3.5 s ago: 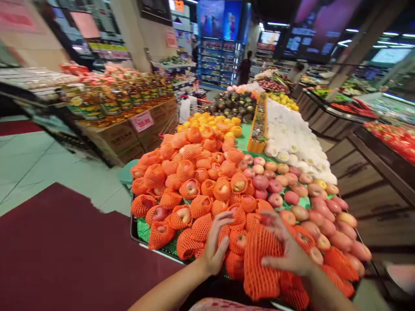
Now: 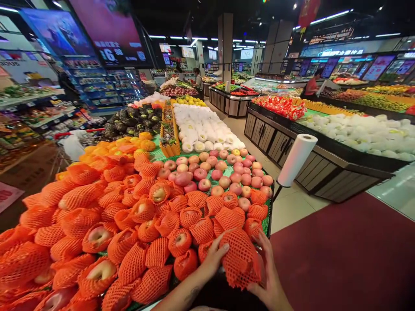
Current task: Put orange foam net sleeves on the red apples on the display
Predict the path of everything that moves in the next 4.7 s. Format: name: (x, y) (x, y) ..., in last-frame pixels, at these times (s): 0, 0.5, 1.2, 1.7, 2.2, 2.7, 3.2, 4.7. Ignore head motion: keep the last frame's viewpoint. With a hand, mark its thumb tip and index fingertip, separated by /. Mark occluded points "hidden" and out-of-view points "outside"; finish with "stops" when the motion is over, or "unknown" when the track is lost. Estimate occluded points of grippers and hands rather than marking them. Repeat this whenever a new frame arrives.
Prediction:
orange foam net sleeve: (241, 257) (284, 220) (275, 208) (230, 166) (233, 163) (225, 167) stops
left hand: (229, 244)/(235, 235) (281, 233)/(265, 221) (280, 223)/(263, 206) (237, 169)/(228, 166) (236, 168)/(227, 161) (229, 172)/(218, 169) (221, 179)/(217, 173) (92, 289)/(124, 254)
right hand: (246, 281)/(254, 236) (275, 231)/(280, 210) (281, 215)/(267, 197) (305, 173)/(277, 171) (296, 175)/(272, 176) (291, 174)/(268, 177) (293, 177)/(266, 181) (181, 253)/(173, 256)

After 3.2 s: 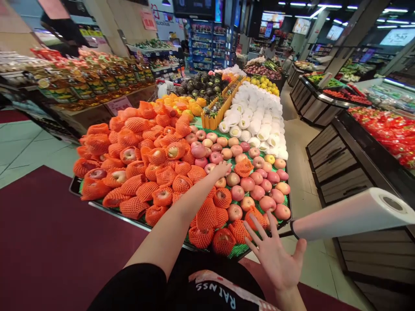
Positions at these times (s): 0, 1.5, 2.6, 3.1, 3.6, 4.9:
red apple: hidden (130, 207) (144, 177) (139, 174) stops
left hand: (231, 175)/(232, 167) (81, 180)/(113, 175) (54, 148)/(81, 150) (126, 111)/(131, 112) unknown
right hand: (307, 239)/(268, 212) (138, 205)/(142, 202) (143, 176)/(158, 170) (120, 200)/(145, 194) (34, 294)/(127, 236) (156, 161)/(147, 159)

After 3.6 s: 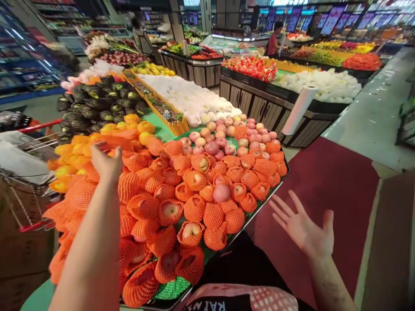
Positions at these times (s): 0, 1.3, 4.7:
orange foam net sleeve: hidden (232, 211) (258, 195)
right hand: (327, 213)/(288, 191) (231, 164)/(216, 176) (265, 191)/(252, 188)

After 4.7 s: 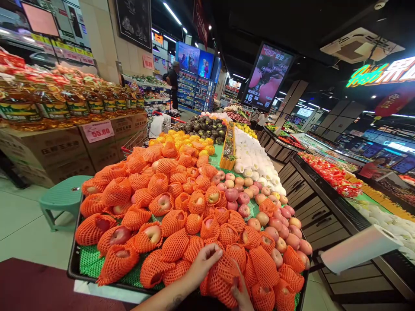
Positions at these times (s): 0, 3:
left hand: (225, 250)/(219, 260) outside

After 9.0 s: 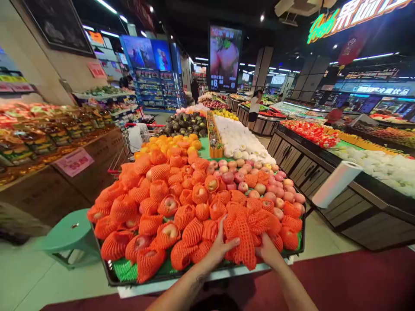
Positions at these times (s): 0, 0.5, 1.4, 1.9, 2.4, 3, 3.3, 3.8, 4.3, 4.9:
bunch of orange foam net sleeves: (248, 229) (243, 215) (236, 196) stops
orange foam net sleeve: hidden hidden (271, 213) (271, 260) (308, 243) (339, 232) (348, 247) (339, 237) (319, 232) (292, 221)
red apple: hidden hidden hidden hidden (292, 207) (273, 197) (271, 198) (291, 216) (296, 214) (292, 222)
left hand: (239, 241)/(230, 215) (222, 192)/(209, 191) (228, 219)/(212, 203) (272, 259)/(269, 249) (300, 231)/(293, 231) (278, 203)/(272, 194) (276, 202)/(269, 194) (297, 223)/(286, 210) (306, 217)/(305, 220) (289, 218)/(286, 226)

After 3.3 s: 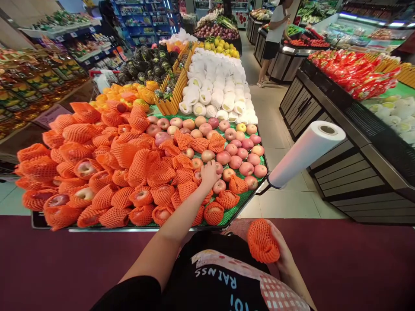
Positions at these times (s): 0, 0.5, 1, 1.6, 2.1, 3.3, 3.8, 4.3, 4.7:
orange foam net sleeve: (263, 241) (262, 227) (224, 221) (214, 200) (218, 202) (226, 216) (225, 211) (236, 213) (243, 219)
red apple: (217, 168) (219, 194) (209, 196) (212, 201) (218, 203) (226, 220) (225, 213) (234, 213) (244, 219)
left hand: (220, 174)/(215, 164) (224, 203)/(218, 186) (219, 201)/(223, 203) (208, 197)/(210, 203) (211, 196)/(211, 203) (213, 212)/(220, 210) (216, 211)/(221, 208) (228, 223)/(228, 223) (220, 187)/(225, 188)
right hand: (269, 227)/(263, 223) (265, 212)/(263, 210) (227, 208)/(229, 204) (211, 182)/(217, 184) (220, 187)/(223, 190) (230, 197)/(230, 202) (218, 231)/(223, 199) (231, 229)/(234, 204) (241, 221)/(245, 210)

